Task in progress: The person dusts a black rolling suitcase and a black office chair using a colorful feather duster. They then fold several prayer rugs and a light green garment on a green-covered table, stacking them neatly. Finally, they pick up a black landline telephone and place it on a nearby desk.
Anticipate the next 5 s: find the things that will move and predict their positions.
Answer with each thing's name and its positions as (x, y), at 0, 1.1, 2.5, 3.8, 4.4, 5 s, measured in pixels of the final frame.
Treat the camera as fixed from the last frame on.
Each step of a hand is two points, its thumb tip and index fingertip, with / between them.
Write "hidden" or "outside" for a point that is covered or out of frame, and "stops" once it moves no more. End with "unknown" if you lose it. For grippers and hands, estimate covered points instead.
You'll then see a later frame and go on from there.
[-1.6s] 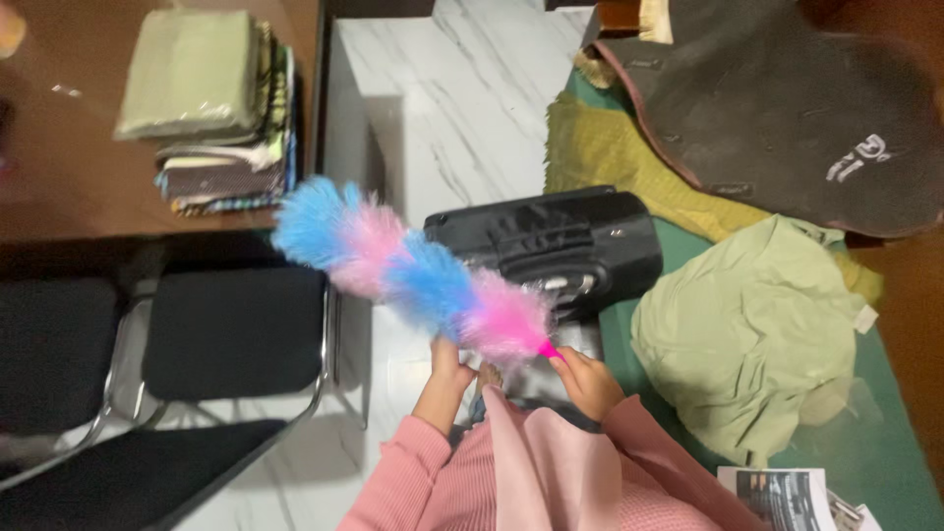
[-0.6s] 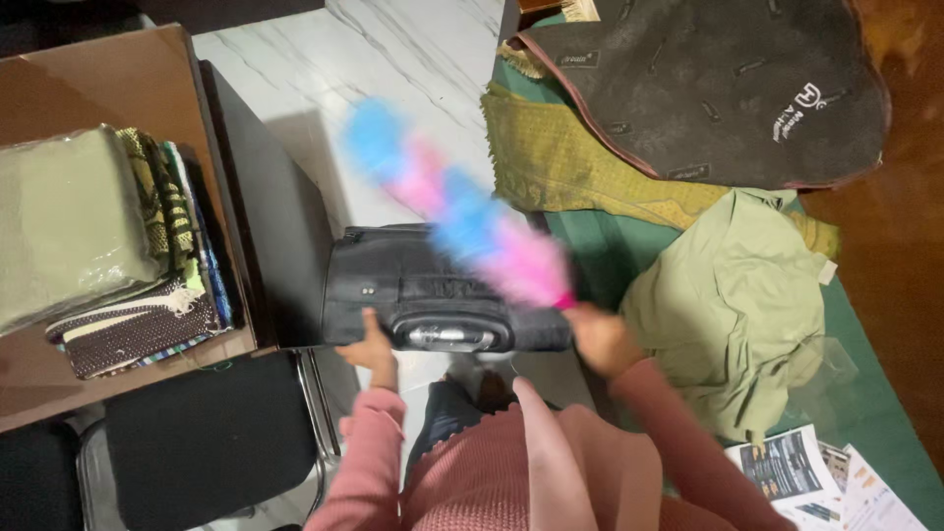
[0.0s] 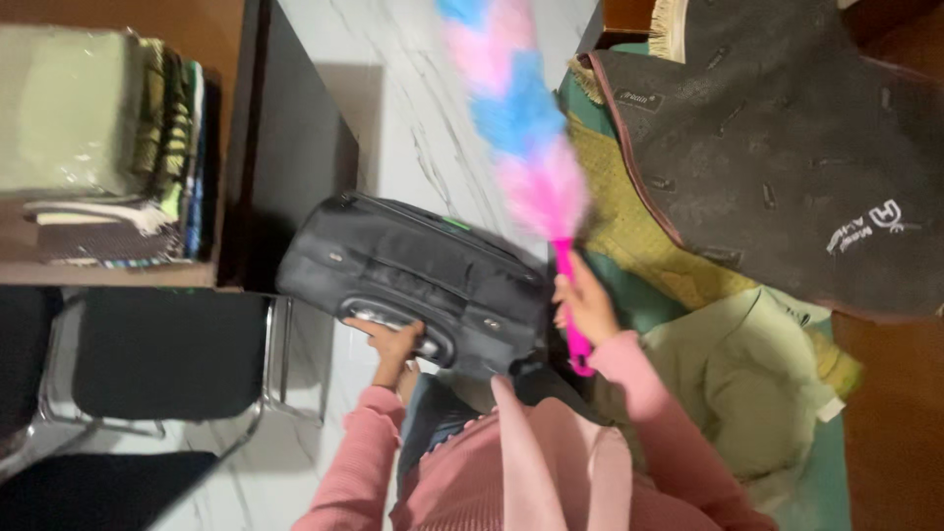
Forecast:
blue and pink feather duster: (516, 115) (549, 186) (384, 184) (328, 258) (301, 270) (229, 429)
black rolling suitcase: (420, 288) (384, 245) (406, 337) (371, 445) (271, 468) outside
left hand: (421, 325)/(345, 323) (371, 271)/(341, 286) (357, 369)/(326, 372) (436, 441)/(383, 443) (383, 464)/(318, 464) outside
right hand: (561, 286)/(566, 262) (585, 233)/(587, 234) (527, 287)/(530, 290) (493, 281)/(500, 282) (426, 268)/(447, 266) (327, 338)/(345, 319)

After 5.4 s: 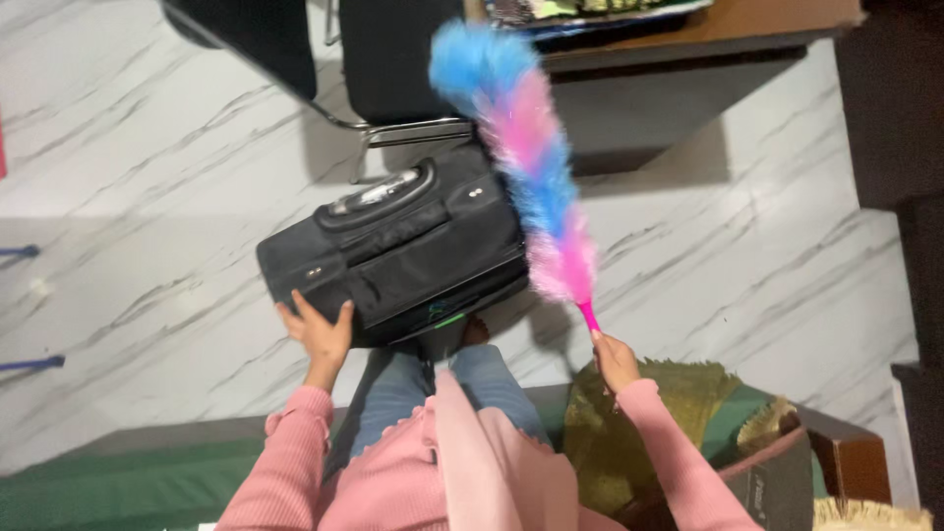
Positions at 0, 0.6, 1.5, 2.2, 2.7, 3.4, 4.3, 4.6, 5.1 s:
blue and pink feather duster: (537, 180) (437, 206) (502, 218) (401, 226) (240, 307) (622, 270) (694, 425) (714, 527) outside
black rolling suitcase: (398, 248) (521, 218) (521, 218) (521, 218) (521, 218) outside outside outside outside
left hand: (345, 303)/(286, 290) (301, 223)/(318, 229) (183, 272)/(217, 264) (70, 323)/(116, 313) (117, 373)/(132, 372) (635, 359)/(630, 376) (617, 472)/(651, 453) outside outside
right hand: (597, 332)/(594, 355) (536, 343)/(532, 350) (528, 366)/(537, 370) (441, 343)/(452, 356) (378, 429)/(394, 436) outside outside outside outside

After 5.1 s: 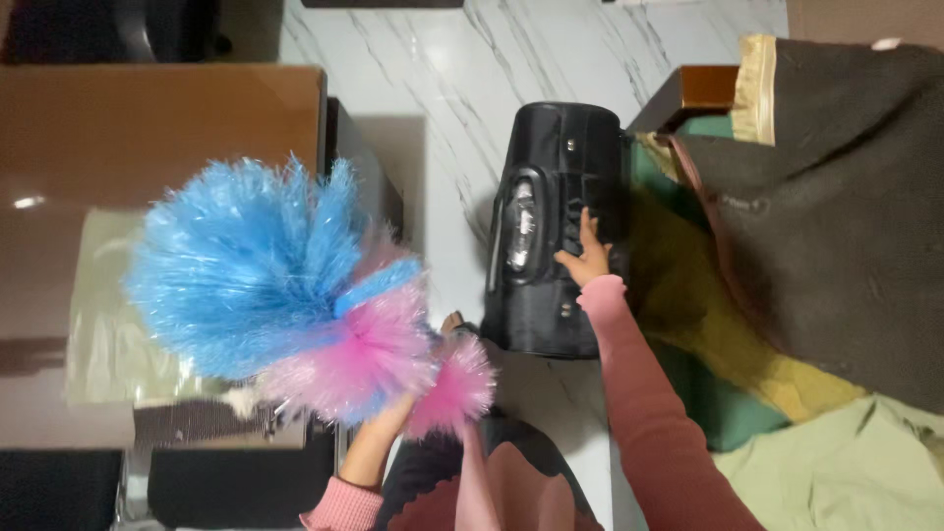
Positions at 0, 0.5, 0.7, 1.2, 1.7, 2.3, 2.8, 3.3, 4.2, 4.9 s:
blue and pink feather duster: (332, 324) (335, 228) (359, 186) (326, 72) outside outside outside outside outside outside
black rolling suitcase: (558, 229) (553, 163) (549, 118) (578, 2) outside outside outside outside outside outside
left hand: (423, 376)/(420, 359) (412, 285)/(411, 272) (423, 242)/(421, 233) (419, 111)/(415, 108) outside/(421, 2) outside outside outside outside outside
right hand: (555, 257)/(587, 211) (562, 182)/(589, 154) (554, 133)/(578, 141) (586, 13)/(611, 29) outside outside outside outside outside outside

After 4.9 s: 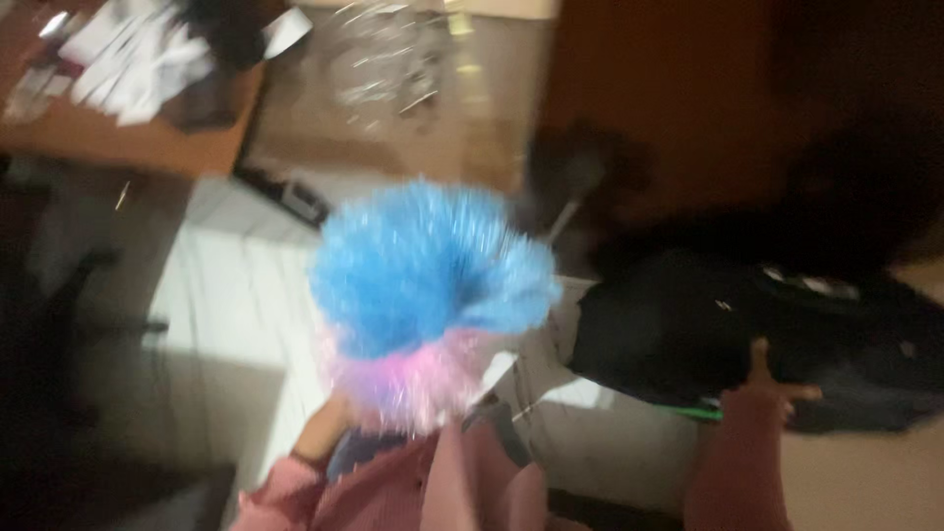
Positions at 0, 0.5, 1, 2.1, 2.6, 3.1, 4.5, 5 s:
blue and pink feather duster: (420, 324) (33, 481) outside outside outside outside outside outside
left hand: (395, 353)/(391, 347) (139, 476)/(146, 463) outside outside outside outside outside outside
right hand: (725, 377)/(783, 345) (330, 393)/(318, 375) (242, 517)/(244, 502) outside outside/(80, 519) (40, 493)/(85, 491) (78, 428)/(114, 410) outside/(20, 430)

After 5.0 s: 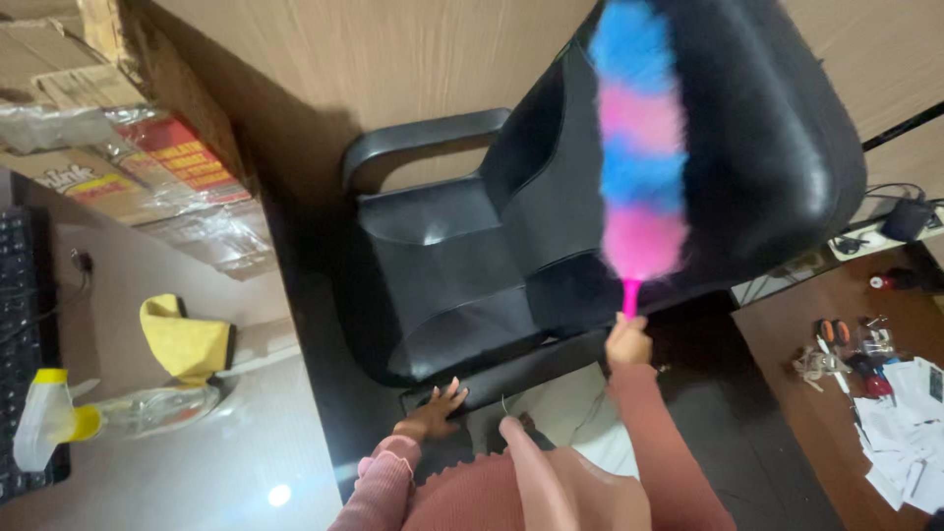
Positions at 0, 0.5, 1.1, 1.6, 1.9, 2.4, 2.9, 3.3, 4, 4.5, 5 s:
blue and pink feather duster: (642, 165) (429, 229) (298, 263) (300, 290) (423, 252) (511, 282) (482, 300) (546, 372) (490, 372) (520, 357) (514, 387)
left hand: (456, 432)/(466, 390) (438, 403)/(446, 361) (414, 385)/(411, 342) (420, 388)/(419, 346) (424, 389)/(430, 350) (512, 420)/(521, 381) (495, 421)/(511, 383) (461, 491)/(490, 456) (452, 495)/(492, 474) (516, 451)/(554, 432) (530, 487)/(562, 462)
right hand: (615, 318)/(625, 329) (477, 320)/(484, 330) (413, 266)/(419, 277) (397, 238)/(403, 251) (471, 303)/(479, 316) (545, 344)/(568, 353) (536, 365)/(563, 362) (598, 430)/(606, 424) (591, 422)/(608, 441) (604, 434)/(627, 449) (640, 453)/(659, 472)

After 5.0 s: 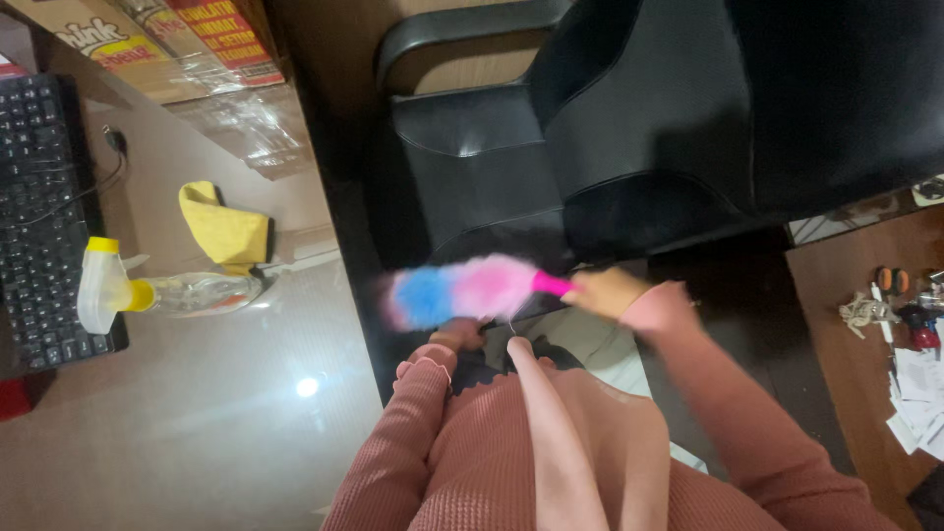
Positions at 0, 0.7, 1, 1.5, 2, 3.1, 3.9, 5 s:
blue and pink feather duster: (443, 292) (346, 213) (332, 323) (471, 189) (822, 244) outside outside outside
left hand: (480, 347)/(494, 313) (406, 353)/(391, 314) (417, 341)/(398, 309) (468, 207)/(438, 171) (823, 194)/(839, 215) outside outside outside
right hand: (570, 295)/(585, 297) (428, 239)/(442, 240) (426, 310)/(438, 299) (629, 275)/(636, 272) (928, 457)/(942, 466) (877, 527)/(869, 529) outside outside

